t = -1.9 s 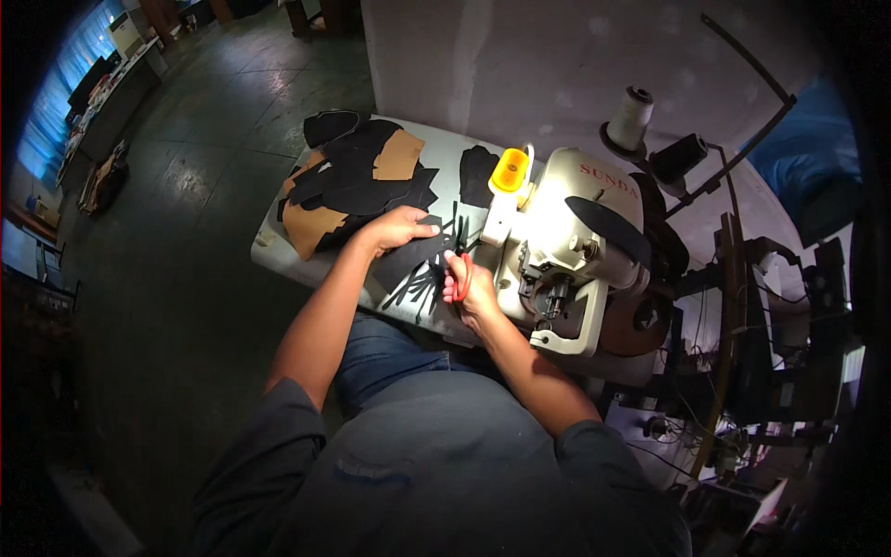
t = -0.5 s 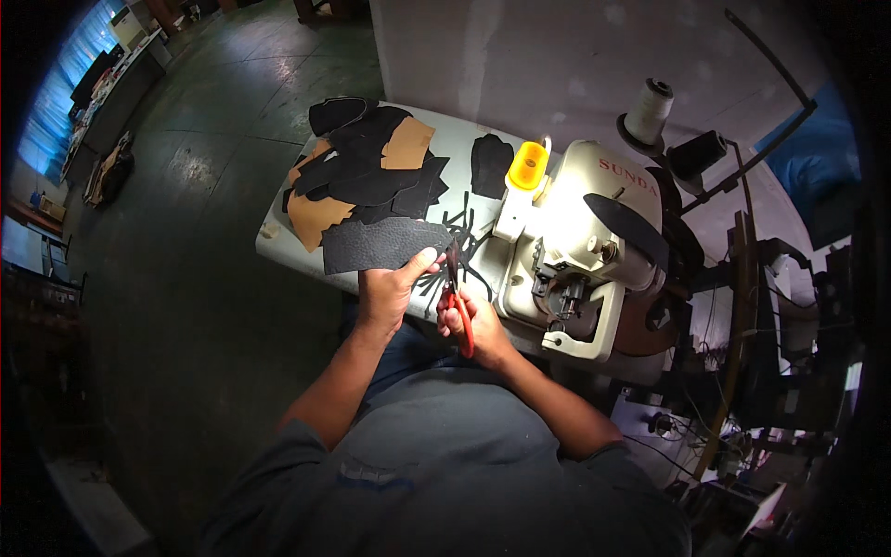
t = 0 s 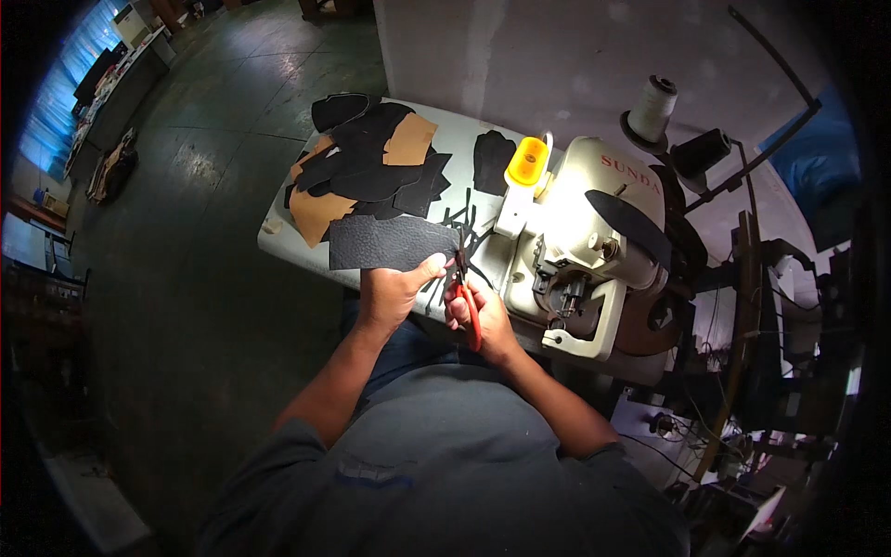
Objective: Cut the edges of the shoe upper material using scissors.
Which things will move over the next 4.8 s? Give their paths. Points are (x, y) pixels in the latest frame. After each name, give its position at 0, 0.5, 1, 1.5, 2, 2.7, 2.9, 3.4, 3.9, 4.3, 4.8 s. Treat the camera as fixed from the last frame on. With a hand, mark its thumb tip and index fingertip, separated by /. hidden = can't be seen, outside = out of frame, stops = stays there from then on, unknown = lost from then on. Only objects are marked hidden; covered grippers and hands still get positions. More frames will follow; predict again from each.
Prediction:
black textured leather shoe upper piece: (393, 242) (393, 242) (392, 241) (392, 237) (392, 228) (391, 217) (391, 214) (410, 206) (418, 202) (425, 207) (425, 209)
left hand: (439, 257)/(435, 243) (439, 258)/(436, 246) (440, 262)/(437, 248) (439, 265)/(431, 254) (433, 265)/(427, 224) (420, 260)/(419, 207) (416, 262)/(419, 208) (422, 250)/(405, 202) (429, 242)/(422, 202) (439, 242)/(430, 201) (439, 243)/(430, 195)
right hand: (449, 299)/(448, 300) (452, 300)/(447, 299) (463, 303)/(444, 277) (453, 306)/(450, 310) (454, 307)/(454, 315) stops

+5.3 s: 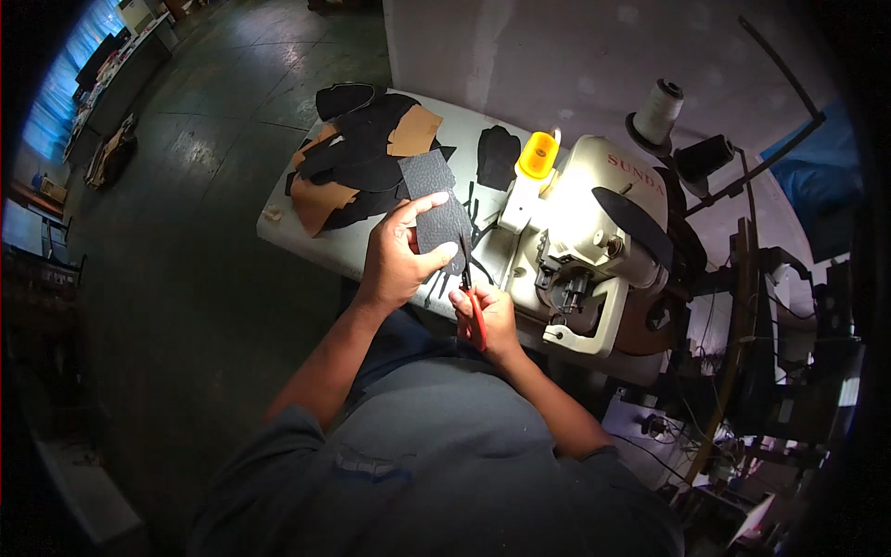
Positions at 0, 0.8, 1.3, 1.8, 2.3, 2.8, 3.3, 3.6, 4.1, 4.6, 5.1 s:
black textured leather shoe upper piece: (439, 212) (442, 227) (447, 237) (436, 234) (438, 237) (442, 237) (443, 240) (444, 246) (442, 245) (448, 260) (451, 271)
left hand: (451, 248)/(446, 199) (452, 261)/(452, 214) (459, 273)/(458, 224) (447, 252)/(447, 222) (445, 239)/(442, 211) (452, 241)/(445, 211) (455, 243)/(450, 213) (455, 249)/(452, 214) (456, 251)/(450, 214) (461, 266)/(459, 229) (463, 278)/(463, 243)
right hand: (450, 292)/(458, 309) (451, 295)/(456, 310) (456, 297)/(462, 310) (450, 296)/(457, 307) (448, 301)/(454, 309) (449, 301)/(455, 310) (452, 304)/(461, 314) (454, 303)/(462, 310) (453, 304)/(460, 311) (460, 306)/(463, 308) (461, 306)/(462, 305)

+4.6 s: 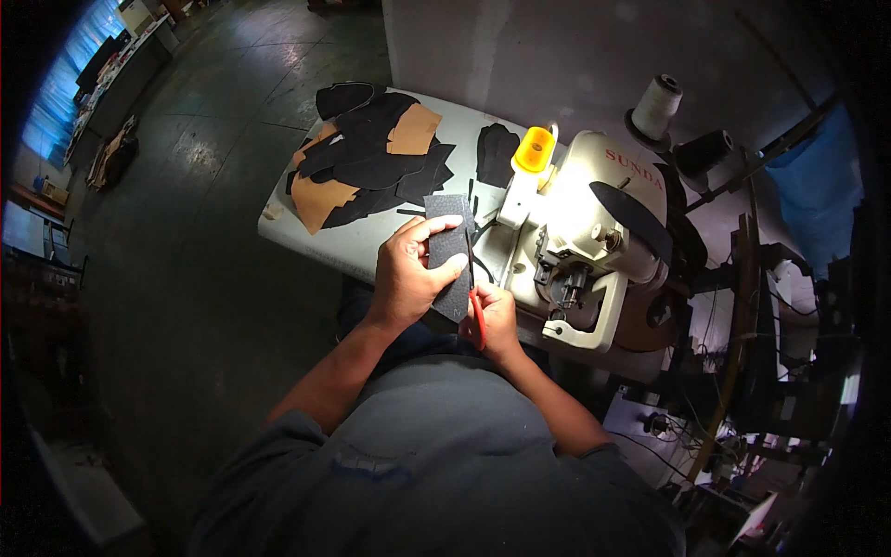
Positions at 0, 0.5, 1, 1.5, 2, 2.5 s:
red-handled scissors: (473, 292) (476, 294) (478, 293) (477, 290) (475, 285) (467, 256)
black textured leather shoe upper piece: (447, 256) (451, 267) (453, 276) (455, 274) (452, 274) (447, 243)
left hand: (461, 261)/(458, 225) (463, 274)/(462, 238) (467, 284)/(466, 245) (468, 283)/(469, 243) (466, 283)/(468, 241) (456, 249)/(460, 214)
right hand: (460, 302)/(463, 304) (461, 303)/(462, 301) (461, 295)/(464, 298) (461, 293)/(462, 298) (462, 286)/(463, 291) (457, 259)/(455, 269)

